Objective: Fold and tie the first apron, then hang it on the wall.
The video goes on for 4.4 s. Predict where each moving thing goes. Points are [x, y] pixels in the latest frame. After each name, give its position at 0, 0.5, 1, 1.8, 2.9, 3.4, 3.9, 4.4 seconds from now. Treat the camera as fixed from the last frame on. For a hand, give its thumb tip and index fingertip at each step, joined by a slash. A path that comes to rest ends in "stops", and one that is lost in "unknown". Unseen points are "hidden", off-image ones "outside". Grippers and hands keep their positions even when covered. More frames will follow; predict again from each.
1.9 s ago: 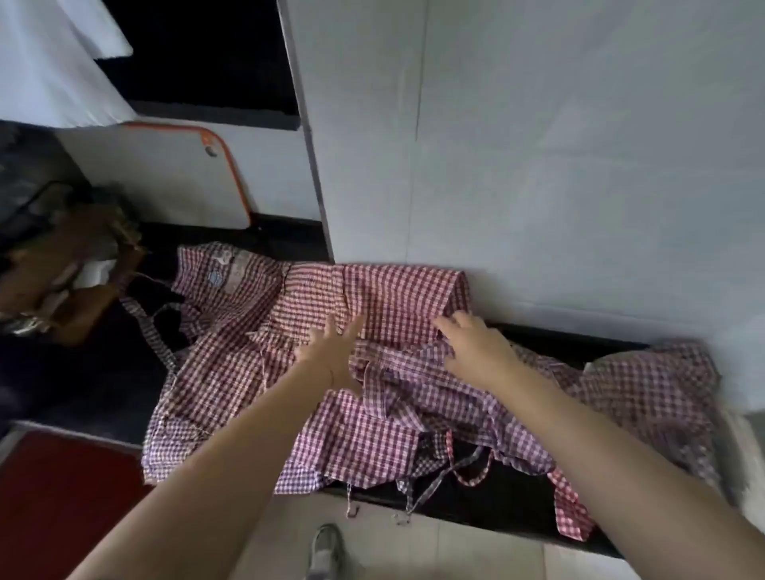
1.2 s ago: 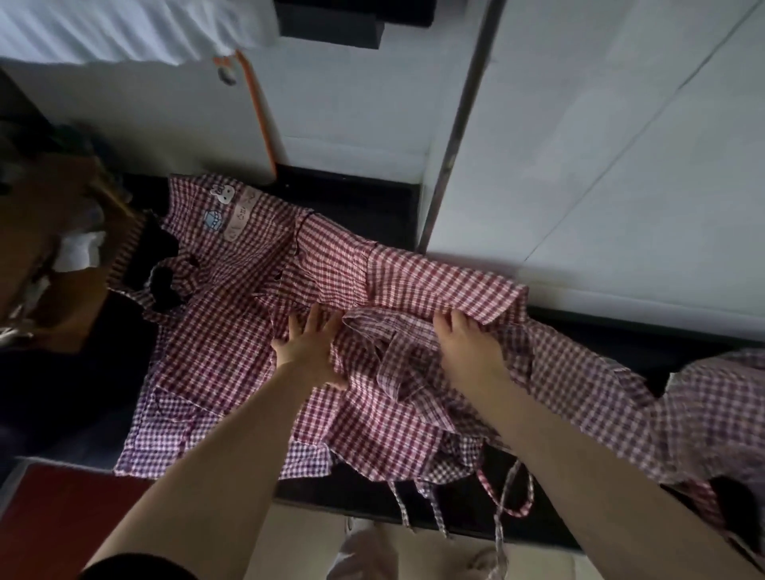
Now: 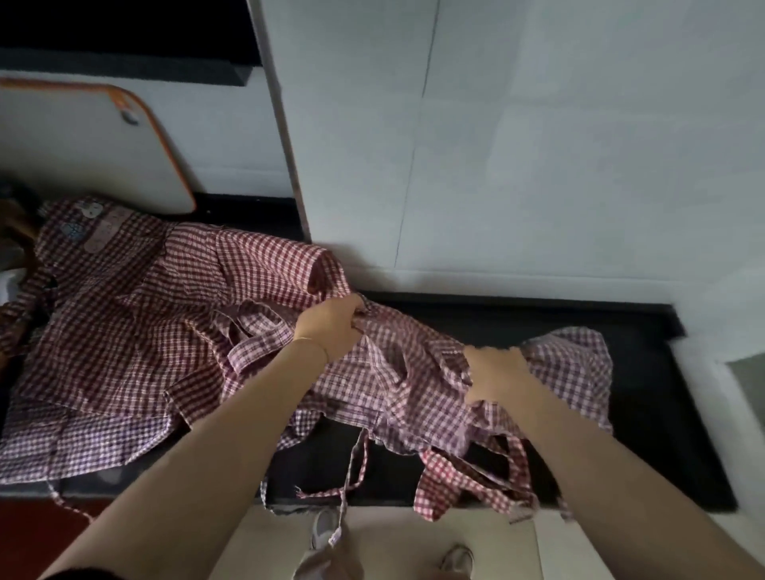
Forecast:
mauve checked apron with white-trimmed pocket: [424, 377] [570, 375] [576, 343] [646, 350] [685, 386] [682, 401] [687, 415] [713, 427]
left hand: [353, 323]/[363, 304] [455, 310]/[445, 314] [528, 404]/[512, 369] [586, 329]/[561, 359] [666, 383]/[628, 353] [671, 301]/[641, 330] [717, 362]/[685, 338] [599, 357]/[588, 372]
right hand: [462, 400]/[465, 359] [667, 324]/[673, 312] [622, 416]/[617, 397] [568, 412]/[592, 384] [703, 303]/[683, 307] [692, 349]/[712, 331] [701, 346]/[697, 354] outside

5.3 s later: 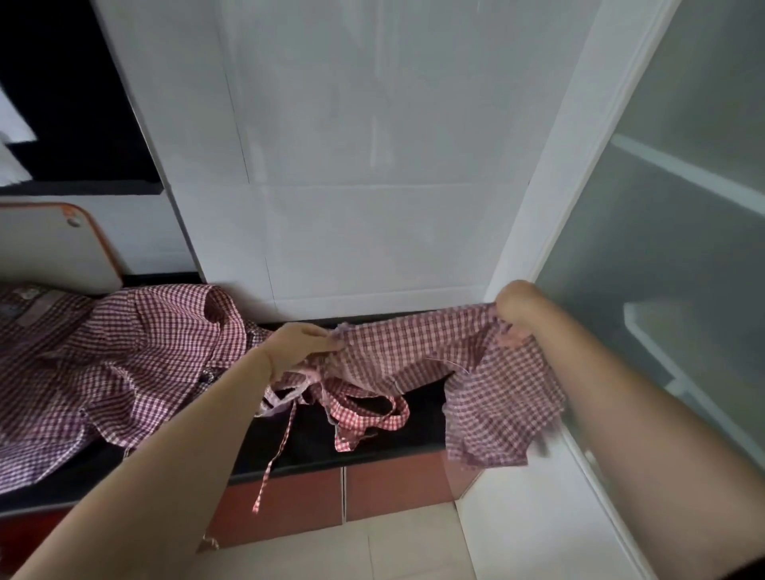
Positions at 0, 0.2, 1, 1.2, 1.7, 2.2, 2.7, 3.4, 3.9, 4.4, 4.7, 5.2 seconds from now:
mauve checked apron with white-trimmed pocket: [436, 347] [445, 362] [404, 326] [389, 354] [378, 381] [350, 392] [370, 395] [401, 358] [404, 389] [391, 384] [373, 378] [338, 383]
left hand: [344, 348]/[343, 348] [342, 360]/[340, 363] [330, 325]/[316, 338] [335, 385]/[324, 390] [352, 378]/[345, 357] [301, 394]/[301, 372] [371, 325]/[376, 304] [390, 288]/[381, 276] [406, 384]/[398, 343] [371, 330]/[370, 332] [280, 321]/[270, 318] [263, 370]/[254, 373]

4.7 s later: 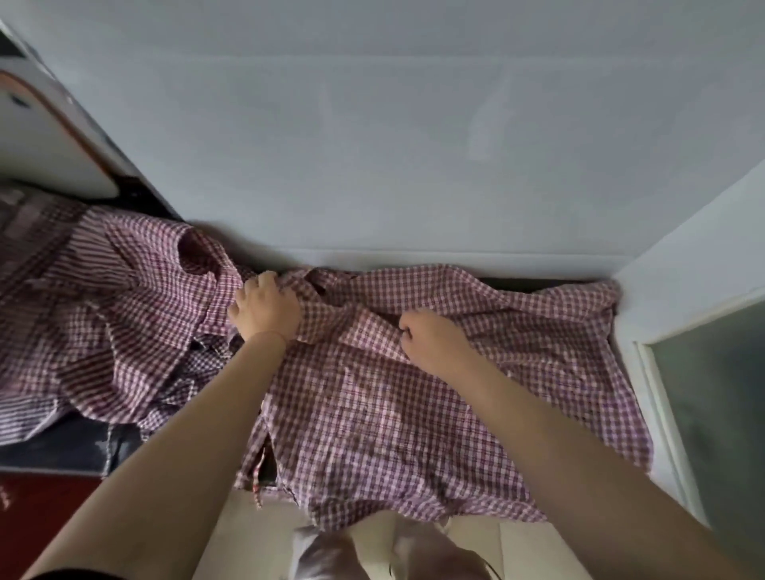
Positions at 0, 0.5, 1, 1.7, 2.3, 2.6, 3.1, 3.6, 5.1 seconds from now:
mauve checked apron with white-trimmed pocket: [406, 395] [353, 402] [354, 406] [387, 406] [394, 396] [338, 397] [331, 398] [353, 386] [416, 388]
left hand: [283, 289]/[273, 279] [259, 354]/[251, 352] [257, 274]/[263, 282] [297, 356]/[303, 366] [311, 323]/[298, 331] [227, 312]/[218, 334] [182, 333]/[177, 330] [284, 285]/[278, 300] [365, 296]/[359, 296]
right hand: [406, 331]/[409, 335] [305, 317]/[303, 322] [266, 334]/[286, 288] [352, 318]/[350, 329] [394, 278]/[388, 292] [275, 249]/[267, 245] [276, 357]/[296, 318] [412, 297]/[429, 282] [577, 267]/[571, 272]

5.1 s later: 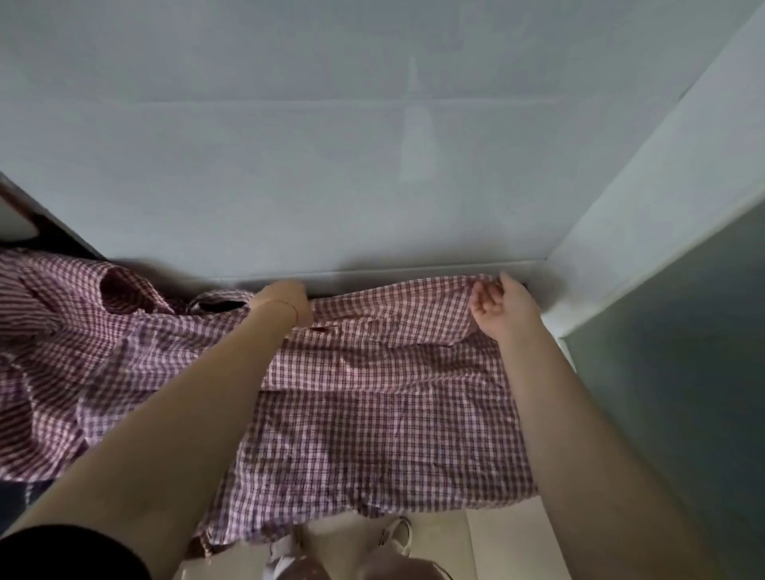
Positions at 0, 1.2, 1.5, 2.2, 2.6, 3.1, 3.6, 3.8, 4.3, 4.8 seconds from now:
mauve checked apron with white-trimmed pocket: [359, 401] [377, 361] [387, 362] [347, 444] [362, 449] [364, 457] [379, 444] [381, 441] [339, 392] [368, 393]
left hand: [303, 317]/[298, 317] [197, 113]/[185, 106] [197, 109]/[184, 94] [269, 359]/[265, 386] [285, 445]/[269, 436] [307, 411]/[301, 406] [343, 363]/[341, 358] [330, 362]/[324, 370] [275, 322]/[262, 304] [368, 370]/[352, 323]
right hand: [493, 274]/[488, 279] [581, 110]/[551, 97] [607, 98]/[572, 85] [537, 374]/[518, 368] [504, 450]/[554, 425] [502, 426]/[504, 415] [478, 375]/[478, 377] [481, 367]/[483, 373] [444, 303]/[450, 292] [441, 317]/[444, 325]

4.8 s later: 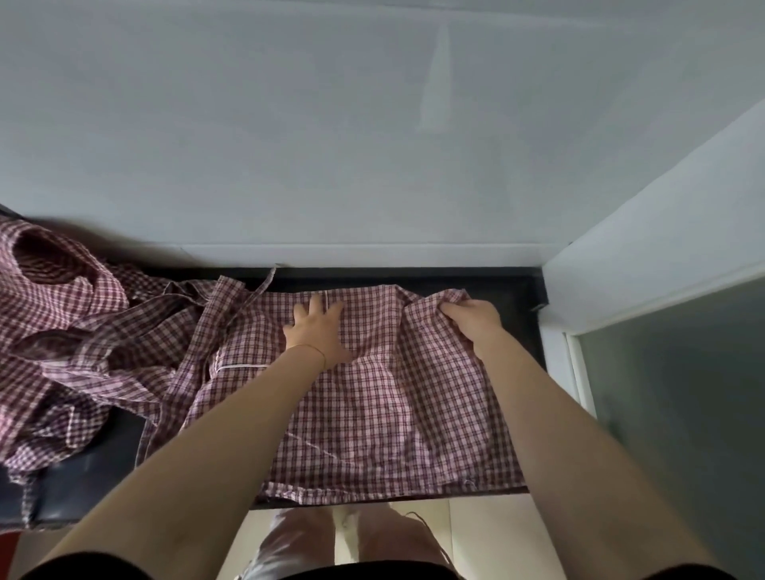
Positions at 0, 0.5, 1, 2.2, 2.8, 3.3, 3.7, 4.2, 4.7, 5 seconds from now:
mauve checked apron with white-trimmed pocket: [353, 383] [366, 382] [365, 380] [334, 389] [328, 406] [352, 413] [357, 395] [342, 412] [299, 411] [308, 407]
left hand: [354, 357]/[339, 302] [353, 361]/[348, 293] [358, 348]/[343, 286] [313, 436]/[308, 471] [266, 497]/[270, 502] [266, 506]/[273, 531] [175, 433]/[147, 439] [131, 354]/[134, 368] [97, 321]/[99, 321] [109, 321]/[128, 340]
right hand: [442, 303]/[444, 312] [487, 277]/[496, 294] [467, 354]/[476, 343] [392, 440]/[401, 405] [366, 487]/[409, 410] [429, 464]/[455, 398] [330, 477]/[328, 403] [248, 407]/[268, 422] [195, 379]/[204, 394] [198, 414]/[179, 414]

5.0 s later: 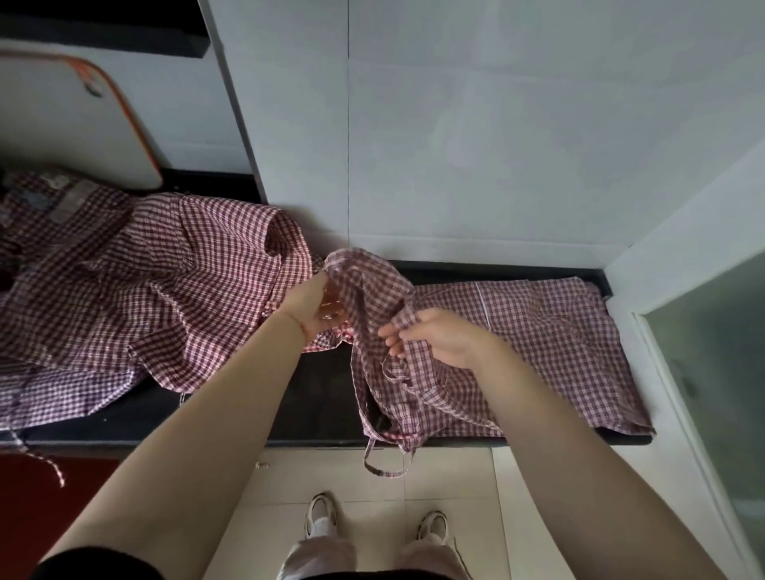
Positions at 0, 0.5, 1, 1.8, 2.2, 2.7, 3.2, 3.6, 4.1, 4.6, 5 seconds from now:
mauve checked apron with white-trimmed pocket: [484, 329] [482, 333] [467, 331] [433, 337] [427, 346] [423, 355] [437, 355] [440, 352] [427, 351] [428, 364] [423, 360]
left hand: [335, 271]/[344, 285] [359, 305]/[365, 304] [354, 280]/[352, 293] [303, 249]/[305, 243] [265, 295]/[266, 297] [343, 297]/[346, 287] [318, 264]/[325, 276] [313, 298]/[343, 276] [223, 379]/[209, 368] [334, 337]/[334, 317] [269, 296]/[264, 295]
right hand: [400, 336]/[384, 337] [416, 300]/[414, 306] [396, 277]/[394, 293] [380, 222]/[376, 208] [363, 216]/[344, 212] [369, 236]/[341, 231] [367, 292]/[363, 275] [367, 294]/[364, 289] [427, 256]/[429, 250] [357, 277]/[337, 275] [337, 286]/[349, 287]

